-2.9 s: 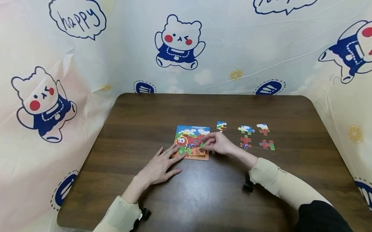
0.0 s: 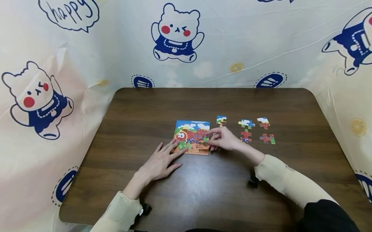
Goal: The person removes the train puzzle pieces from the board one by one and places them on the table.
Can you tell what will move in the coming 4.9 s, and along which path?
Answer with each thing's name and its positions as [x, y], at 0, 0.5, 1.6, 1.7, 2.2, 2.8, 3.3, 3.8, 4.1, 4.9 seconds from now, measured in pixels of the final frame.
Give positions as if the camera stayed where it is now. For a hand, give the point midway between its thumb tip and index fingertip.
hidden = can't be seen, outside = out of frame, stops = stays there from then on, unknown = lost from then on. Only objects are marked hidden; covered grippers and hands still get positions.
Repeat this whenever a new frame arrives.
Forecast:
orange corner puzzle piece with green bush and rock: [203, 143] [240, 151] [276, 164] stops
right hand: [201, 139] [237, 147] [270, 160] [269, 160] [268, 159] [231, 148] [202, 140] [192, 137] [191, 143] [190, 145]

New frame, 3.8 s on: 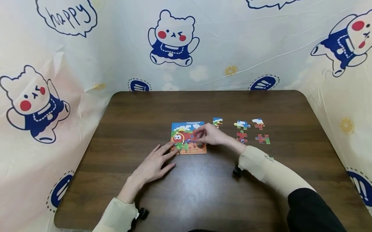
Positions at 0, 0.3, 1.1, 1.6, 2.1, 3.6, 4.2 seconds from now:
orange edge puzzle piece with cactus and train wheels: [189, 148] [189, 147] [188, 148] [194, 147] [209, 147] [243, 159] [243, 159]
right hand: [189, 139] [188, 144] [187, 146] [195, 144] [209, 145] [238, 152] [199, 138]

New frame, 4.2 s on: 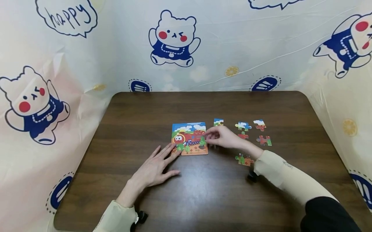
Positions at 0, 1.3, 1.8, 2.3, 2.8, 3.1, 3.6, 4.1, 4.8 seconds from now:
orange corner puzzle piece with green cactus: [178, 148] [178, 148] [178, 148] [178, 148] [179, 148] [178, 149] [178, 149] [178, 148] [193, 145]
right hand: [200, 139] [180, 145] [179, 146] [178, 147] [178, 145] [178, 145] [176, 146] [176, 144] [191, 141]

